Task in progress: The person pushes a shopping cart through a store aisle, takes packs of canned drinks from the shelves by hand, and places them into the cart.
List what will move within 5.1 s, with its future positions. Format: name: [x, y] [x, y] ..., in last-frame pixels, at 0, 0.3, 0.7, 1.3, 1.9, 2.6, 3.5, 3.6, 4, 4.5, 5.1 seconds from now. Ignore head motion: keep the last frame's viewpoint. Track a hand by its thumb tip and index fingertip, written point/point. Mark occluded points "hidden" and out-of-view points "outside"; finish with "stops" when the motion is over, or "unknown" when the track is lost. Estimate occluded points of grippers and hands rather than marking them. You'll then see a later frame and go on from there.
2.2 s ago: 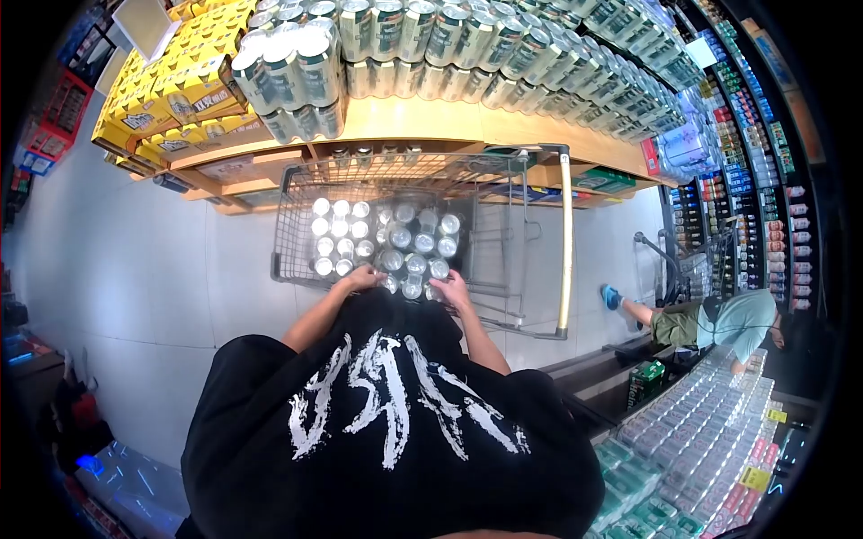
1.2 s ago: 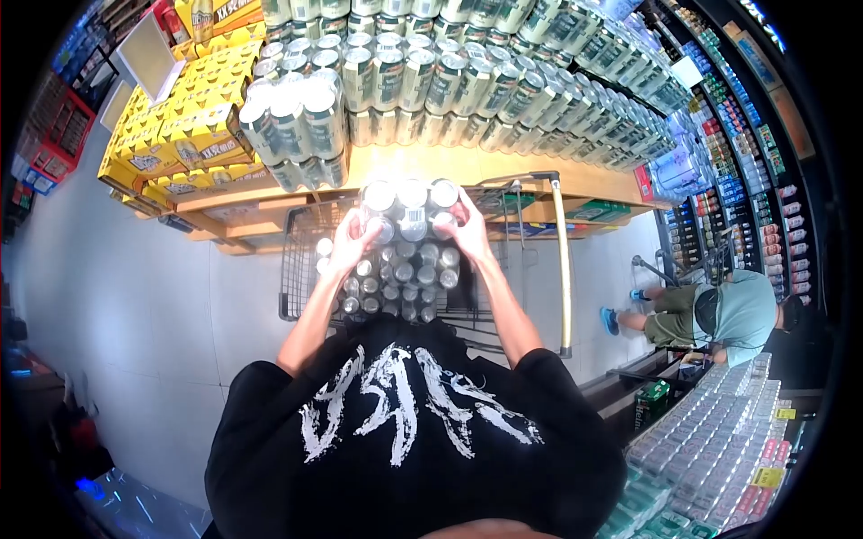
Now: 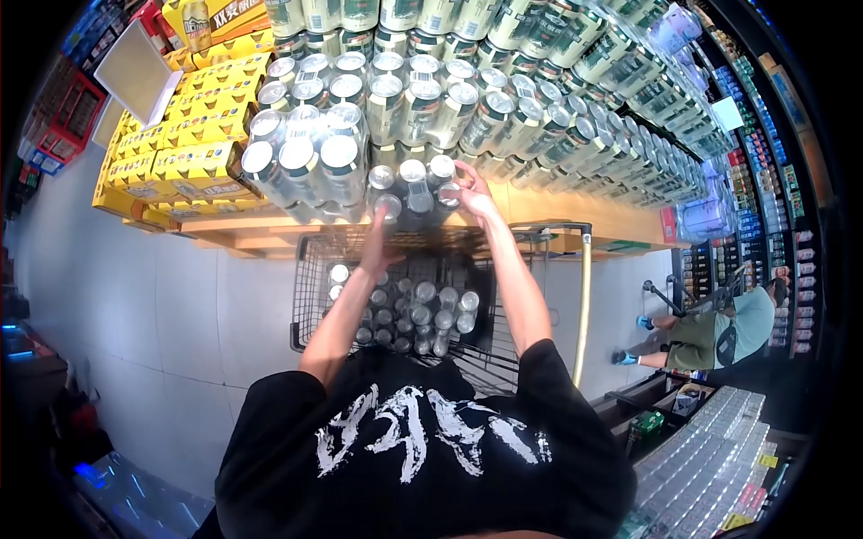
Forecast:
shrink-wrapped six-pack of cans: [445, 307] [445, 307] [445, 307] [444, 316] [436, 322] [445, 214] [488, 238] [509, 238] [536, 217] [512, 205] [503, 206]
left hand: [380, 210]/[390, 215] [380, 196]/[395, 200] [385, 216]/[384, 215] [421, 316]/[411, 309] [413, 330]/[400, 324] [410, 243]/[390, 232] [451, 256]/[433, 245] [474, 256]/[458, 245] [509, 240]/[496, 227] [490, 227]/[475, 222] [484, 226]/[472, 217]
right hand: [454, 196]/[454, 164] [442, 192]/[458, 164] [463, 207]/[474, 200] [455, 317]/[479, 308] [461, 320]/[472, 317] [507, 203]/[511, 234] [552, 231]/[543, 261] [569, 232]/[560, 259] [589, 204]/[585, 232] [556, 187]/[556, 212] [551, 186]/[549, 208]

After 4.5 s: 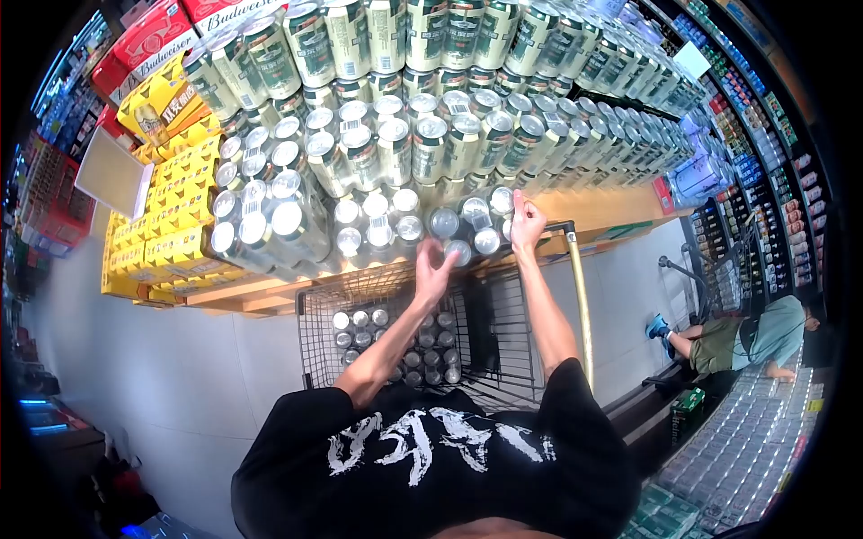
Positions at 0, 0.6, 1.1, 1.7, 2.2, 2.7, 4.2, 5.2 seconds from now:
shrink-wrapped six-pack of cans: [477, 225] [473, 226] [461, 210] stops
wire shopping cart: [438, 330] [438, 330] [438, 330] [456, 324] [437, 320] [449, 325] [503, 336] [523, 311]
left hand: [456, 253]/[440, 252] [454, 252]/[441, 246] [444, 230]/[443, 244] [401, 322]/[400, 310] [366, 410]/[362, 404] [374, 415]/[371, 406] [445, 418]/[447, 408] [492, 397]/[488, 389]
right hand: [518, 195]/[524, 221] [514, 195]/[518, 218] [508, 185]/[509, 203] [582, 289]/[608, 279] [583, 323]/[588, 327] [593, 340]/[596, 343] [648, 373]/[650, 373] [665, 309]/[666, 308]

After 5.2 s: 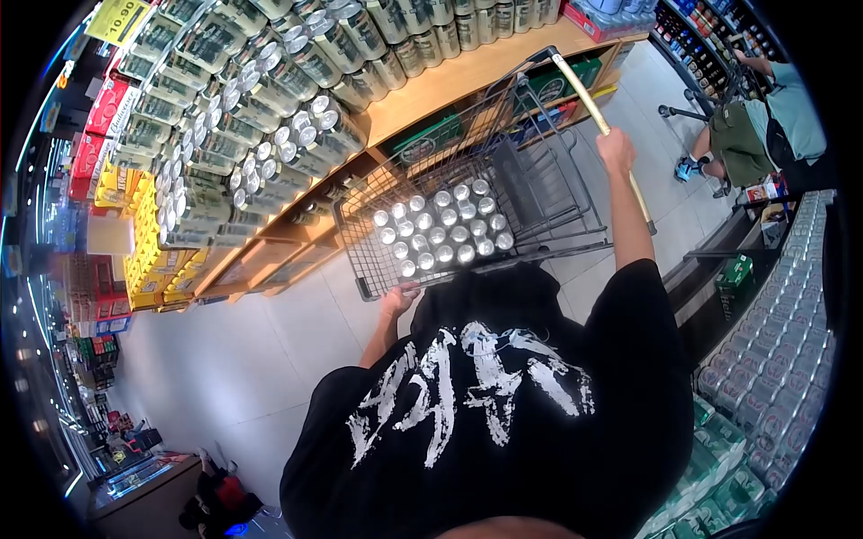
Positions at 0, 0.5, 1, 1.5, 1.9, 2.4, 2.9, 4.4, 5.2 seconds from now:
wire shopping cart: [479, 198] [482, 190] [483, 182] [482, 185] [482, 190] [482, 184] [481, 178] [477, 181] [480, 187]
left hand: [421, 292]/[419, 285] [426, 285]/[424, 277] [431, 282]/[422, 271] [436, 282]/[423, 273] [424, 282]/[416, 277] [414, 276]/[413, 273] stops
right hand: [603, 135]/[609, 135] [603, 119]/[607, 116] [599, 109]/[605, 107] [588, 107]/[600, 118] [600, 128]/[610, 140] [603, 127]/[612, 131] [600, 112]/[606, 113] [597, 111]/[605, 111] [599, 119]/[608, 119]

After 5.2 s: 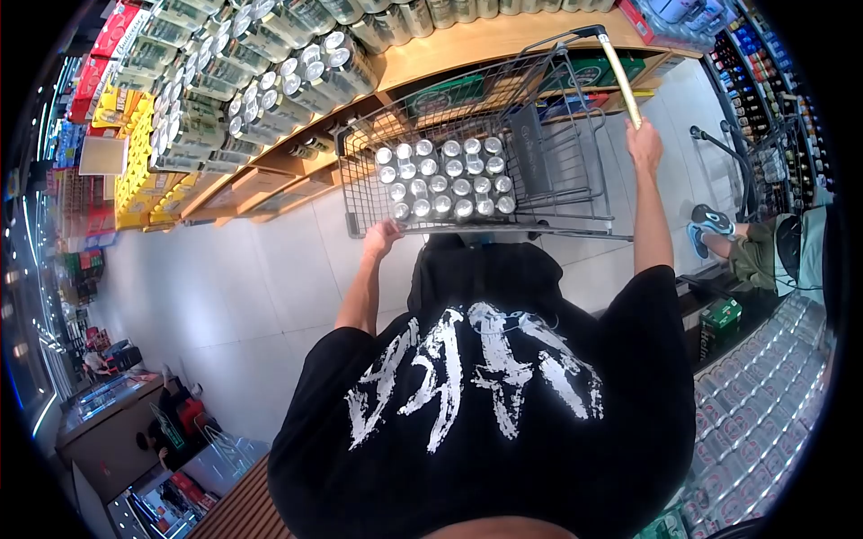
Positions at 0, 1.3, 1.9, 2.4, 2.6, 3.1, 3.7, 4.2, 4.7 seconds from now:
wire shopping cart: [485, 156] [497, 170] [513, 166] [511, 158] [509, 154] [503, 148] stops
left hand: [402, 236]/[394, 231] [406, 241]/[398, 239] [419, 233]/[412, 231] [421, 226]/[412, 225] [418, 225]/[410, 223] [418, 227]/[410, 224] [407, 219]/[405, 221] [418, 198]/[419, 196] [416, 197]/[417, 188]
right hand: [629, 121]/[638, 123] [647, 138]/[656, 142] [663, 140]/[671, 144] [658, 125]/[667, 128] [654, 116]/[662, 120] [649, 107]/[657, 109] [651, 117]/[661, 108] [565, 133]/[575, 109] [461, 199]/[461, 192]

